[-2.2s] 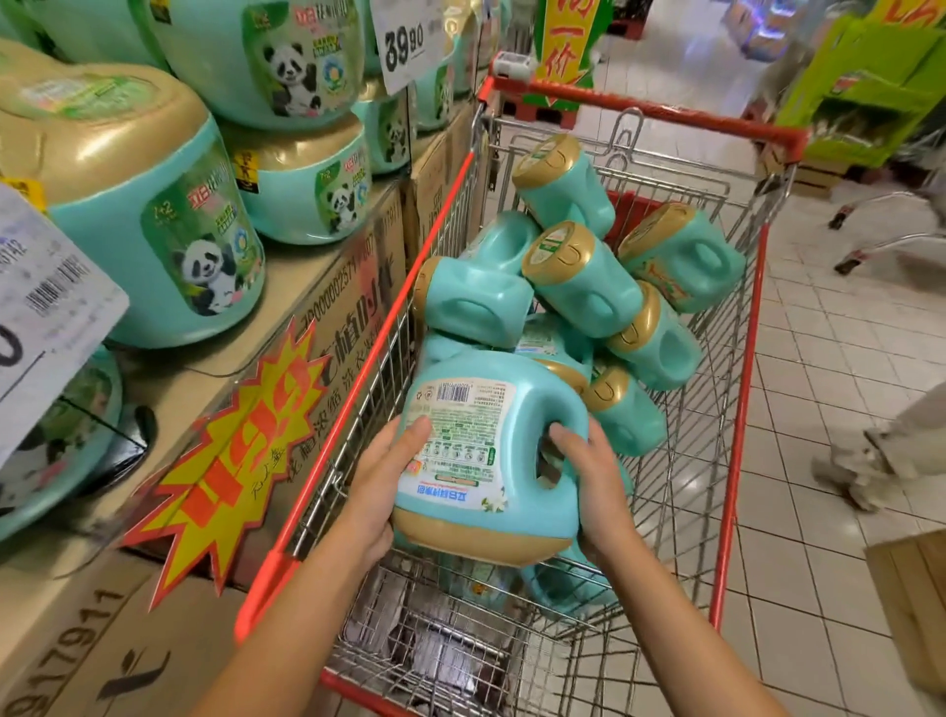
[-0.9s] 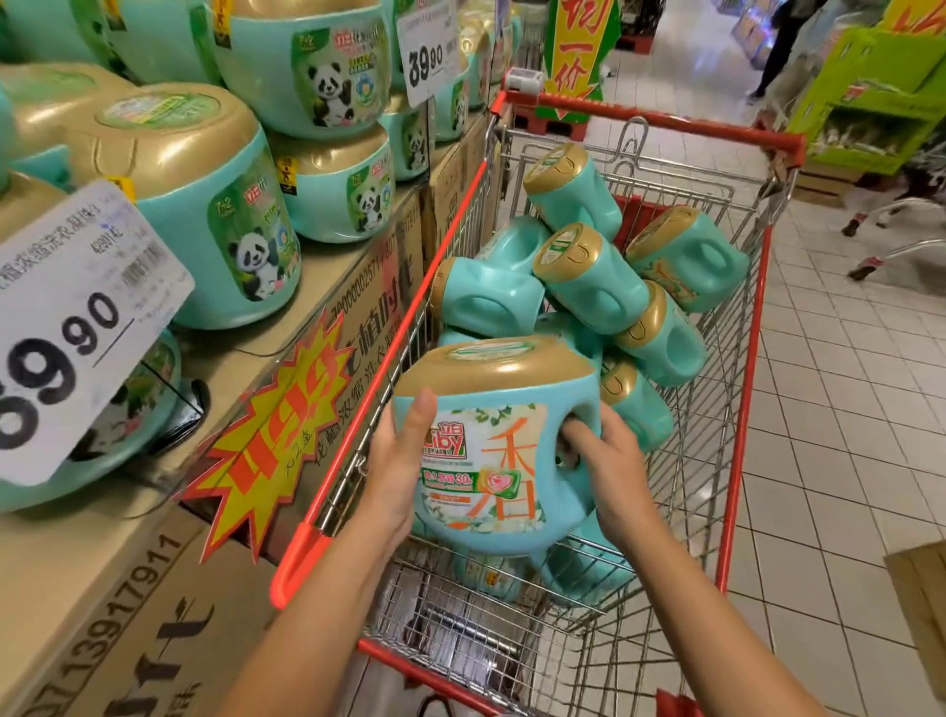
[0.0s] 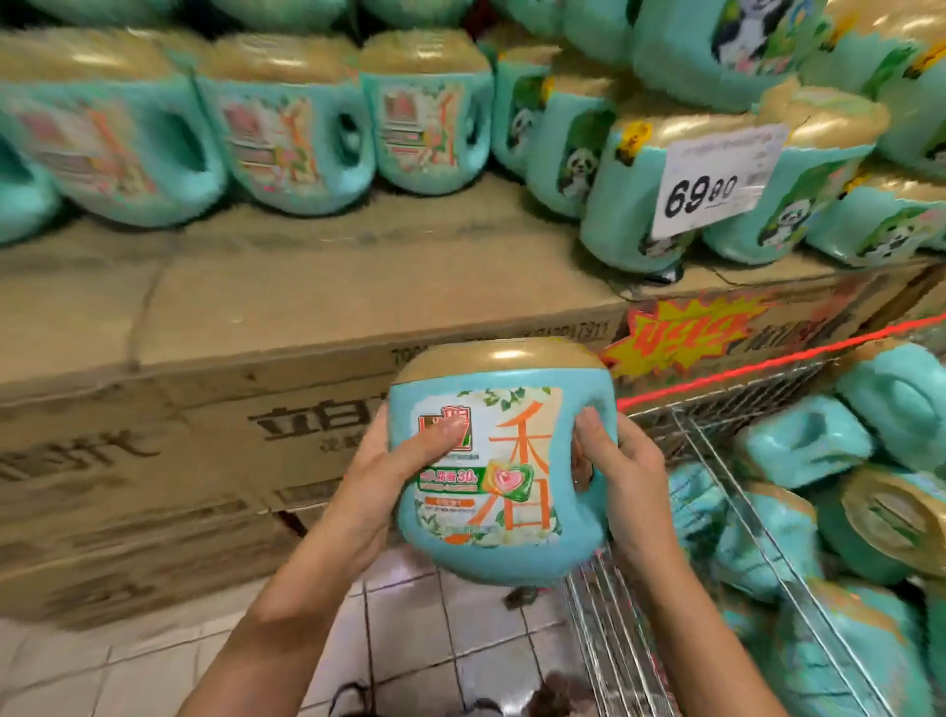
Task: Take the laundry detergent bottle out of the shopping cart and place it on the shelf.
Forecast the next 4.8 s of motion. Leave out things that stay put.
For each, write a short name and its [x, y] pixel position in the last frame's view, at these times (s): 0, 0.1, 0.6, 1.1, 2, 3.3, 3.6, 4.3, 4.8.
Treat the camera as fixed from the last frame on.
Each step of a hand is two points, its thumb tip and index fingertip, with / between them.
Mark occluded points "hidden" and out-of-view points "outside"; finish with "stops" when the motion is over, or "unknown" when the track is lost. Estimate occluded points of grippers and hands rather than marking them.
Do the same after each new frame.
teal detergent bottle with gold lid: [503, 460] [389, 470] outside outside outside outside stops
left hand: [447, 442]/[439, 406] [337, 461]/[339, 415] outside outside outside outside outside [146, 511]/[149, 509] [484, 455]/[500, 457]
right hand: [566, 417]/[554, 436] [468, 409]/[468, 438] outside outside outside outside outside [361, 710]/[345, 699] [624, 678]/[624, 666]

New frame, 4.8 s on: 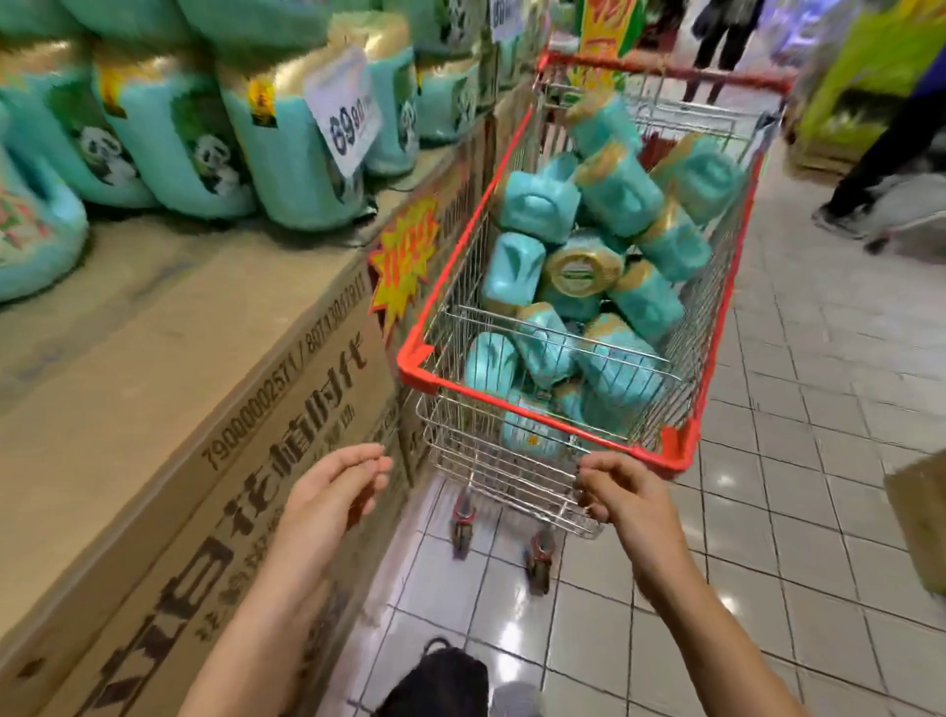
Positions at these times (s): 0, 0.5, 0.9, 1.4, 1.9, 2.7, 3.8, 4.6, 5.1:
teal detergent bottle with gold lid: [619, 189] [619, 189] [619, 189] [608, 185] [624, 193] [544, 251] outside hidden hidden
left hand: [377, 454]/[391, 440] [502, 247]/[506, 245] [537, 201]/[525, 186] [531, 206]/[527, 187] [563, 196]/[546, 179] [521, 219]/[504, 222] unknown
right hand: [581, 471]/[577, 463] [617, 288]/[617, 278] [634, 198]/[646, 190] [621, 186]/[631, 187] [664, 171]/[667, 181] [600, 204]/[577, 221] outside unknown

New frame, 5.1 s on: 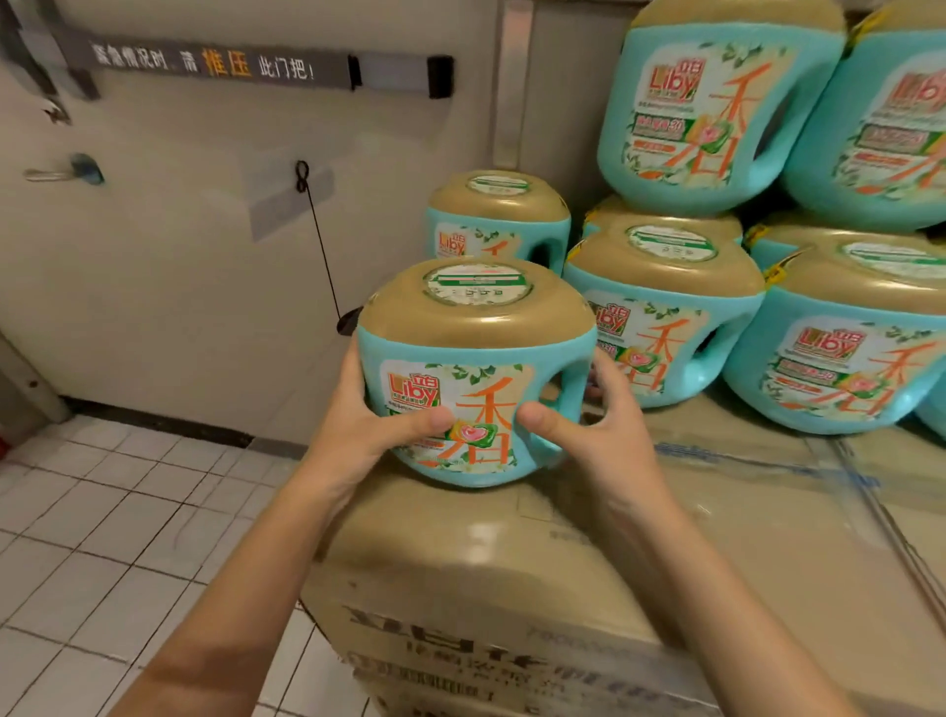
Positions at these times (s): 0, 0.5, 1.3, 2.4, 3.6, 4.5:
teal detergent bottle with gold lid: [476, 371] [452, 310] [461, 291] hidden hidden hidden
left hand: [456, 424]/[413, 333] [438, 352]/[392, 290] [444, 333]/[398, 303] outside outside unknown
right hand: [514, 412]/[557, 336] [472, 368]/[548, 316] [509, 367]/[538, 344] unknown

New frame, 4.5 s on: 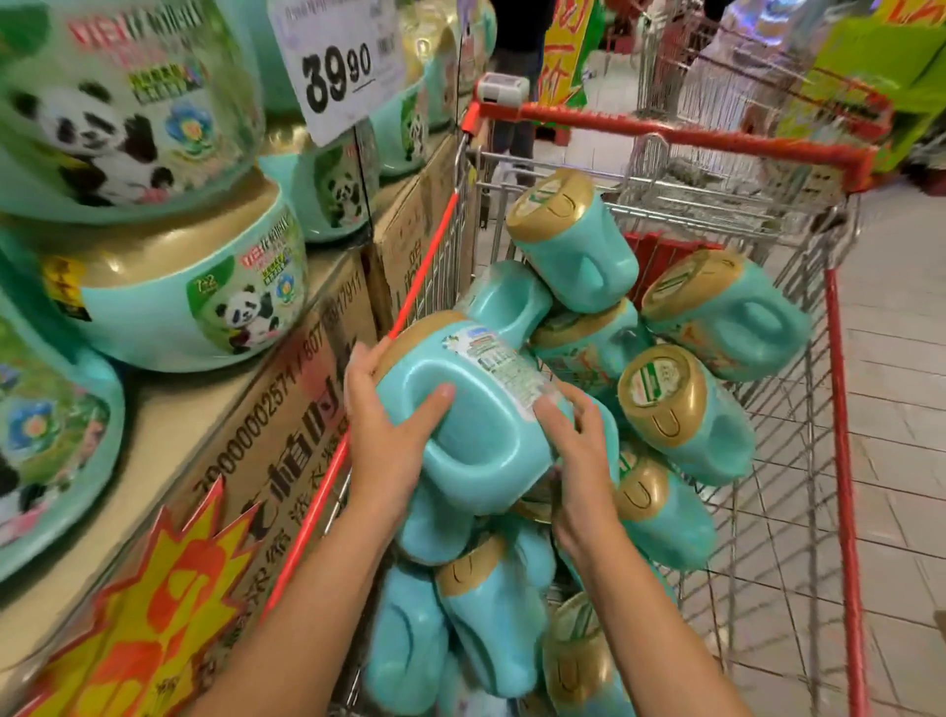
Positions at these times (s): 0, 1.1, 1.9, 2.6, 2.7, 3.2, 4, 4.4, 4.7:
teal detergent bottle with gold lid: [466, 411] [496, 673] outside hidden hidden hidden hidden hidden hidden
left hand: [449, 390]/[392, 345] outside/[450, 535] outside/[316, 647] unknown
right hand: [531, 408]/[549, 390] outside/[539, 595] outside unknown

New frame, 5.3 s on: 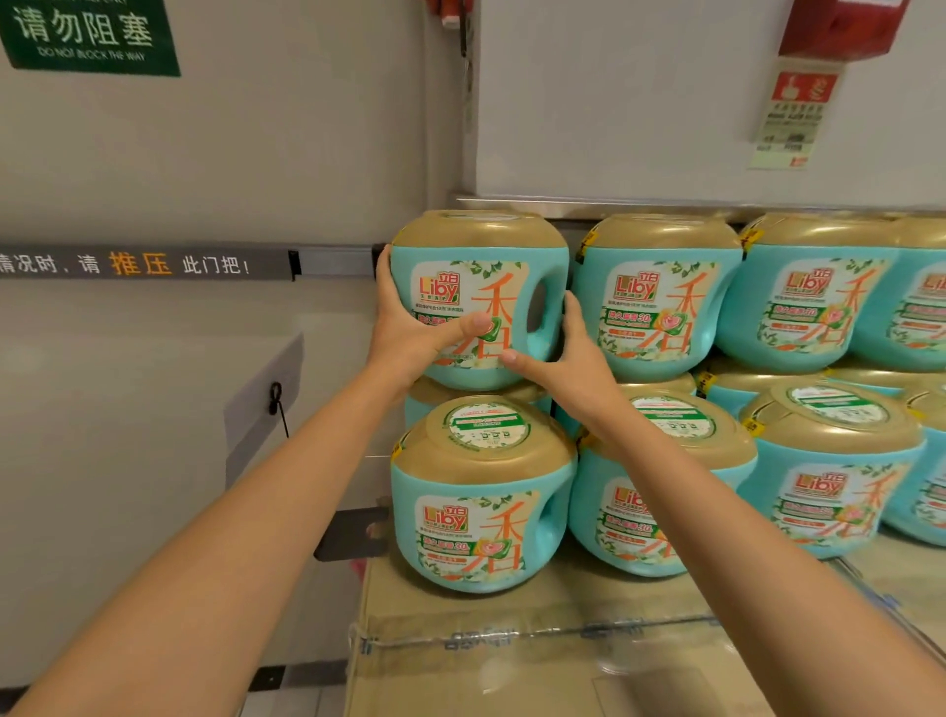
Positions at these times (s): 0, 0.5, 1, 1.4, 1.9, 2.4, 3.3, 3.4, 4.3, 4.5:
left hand: [494, 328]/[405, 248] [461, 342]/[396, 294] [465, 354]/[396, 299] [455, 406]/[451, 379] outside outside outside outside unknown
right hand: [500, 348]/[545, 288] [504, 354]/[563, 302] [511, 349]/[549, 320] [584, 399]/[580, 379] outside unknown

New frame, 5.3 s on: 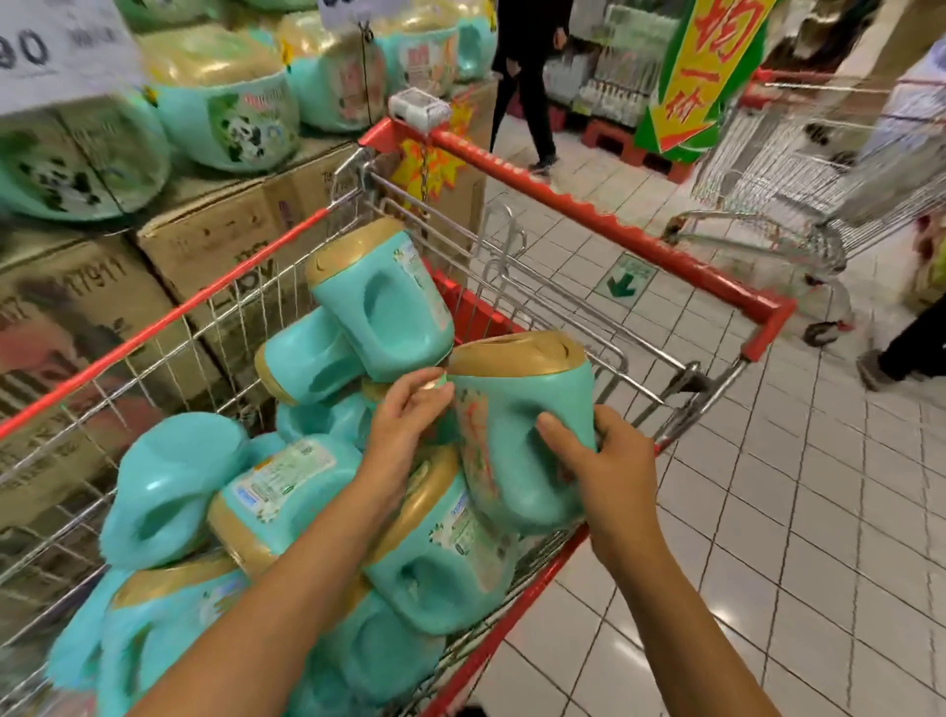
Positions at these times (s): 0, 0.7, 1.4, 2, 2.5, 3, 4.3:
teal detergent bottle with gold lid: [520, 430] [300, 669] hidden hidden hidden hidden hidden
left hand: [449, 397]/[449, 384] [208, 706]/[204, 605] unknown
right hand: [537, 416]/[556, 427] [354, 516]/[370, 551] unknown

